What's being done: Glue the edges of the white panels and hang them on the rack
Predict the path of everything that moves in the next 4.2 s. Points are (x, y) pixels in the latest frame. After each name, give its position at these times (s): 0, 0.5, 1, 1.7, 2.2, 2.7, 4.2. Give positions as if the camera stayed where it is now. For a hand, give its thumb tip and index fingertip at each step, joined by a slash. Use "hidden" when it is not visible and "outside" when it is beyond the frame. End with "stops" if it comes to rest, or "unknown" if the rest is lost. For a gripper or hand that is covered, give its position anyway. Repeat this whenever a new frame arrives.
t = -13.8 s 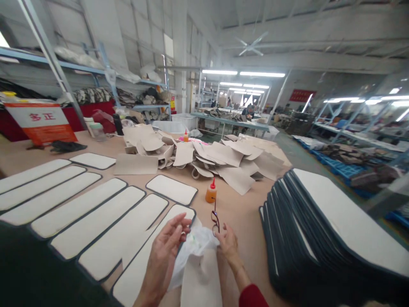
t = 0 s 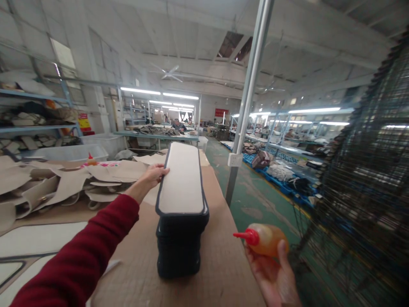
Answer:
amber glue bottle with red nozzle: (265, 240) (329, 294) outside (272, 287) (266, 273) (283, 295) hidden
white panel with dark edging: (181, 177) outside outside outside outside outside hidden
left hand: (174, 170)/(168, 166) (188, 277)/(191, 267) outside outside/(266, 269) (259, 268)/(254, 255) outside/(248, 259) outside
right hand: (280, 238)/(263, 231) (345, 280)/(306, 255) (362, 306)/(318, 271) (287, 270)/(267, 266) (275, 281)/(261, 272) (294, 289)/(278, 277) outside

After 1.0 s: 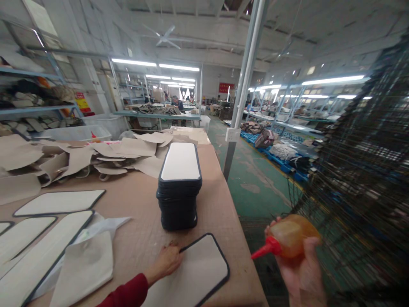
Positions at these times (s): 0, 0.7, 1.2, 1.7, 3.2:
amber glue bottle with red nozzle: (291, 238) (247, 232) (245, 221) (254, 232) (333, 271)
white panel with dark edging: (189, 275) (190, 248) (190, 248) (190, 248) outside
left hand: (182, 257)/(186, 249) (241, 252)/(245, 220) (238, 218)/(237, 210) (233, 260)/(234, 215) outside
right hand: (314, 240)/(290, 222) (262, 221)/(248, 219) (253, 229)/(243, 224) (265, 232)/(256, 226) (379, 295)/(328, 240)

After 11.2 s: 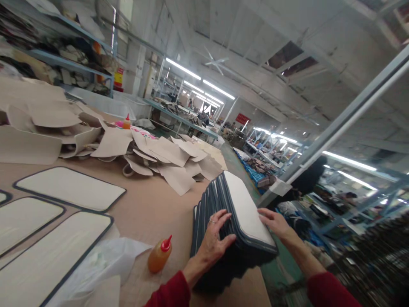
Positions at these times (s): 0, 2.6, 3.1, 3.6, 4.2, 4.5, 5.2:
white panel with dark edging: (248, 209) (261, 213) (257, 210) (254, 209) (253, 207) (253, 208) (256, 211)
left hand: (236, 236)/(232, 215) (243, 211)/(247, 201) (238, 216)/(246, 201) (238, 217)/(245, 200) (240, 214)/(245, 201) (239, 214)/(243, 201) (233, 219)/(238, 202)
right hand: (260, 215)/(259, 212) (250, 205)/(249, 206) (255, 203)/(255, 204) (249, 209)/(247, 205) (248, 208)/(244, 204) (253, 203)/(248, 205) (257, 215)/(257, 209)

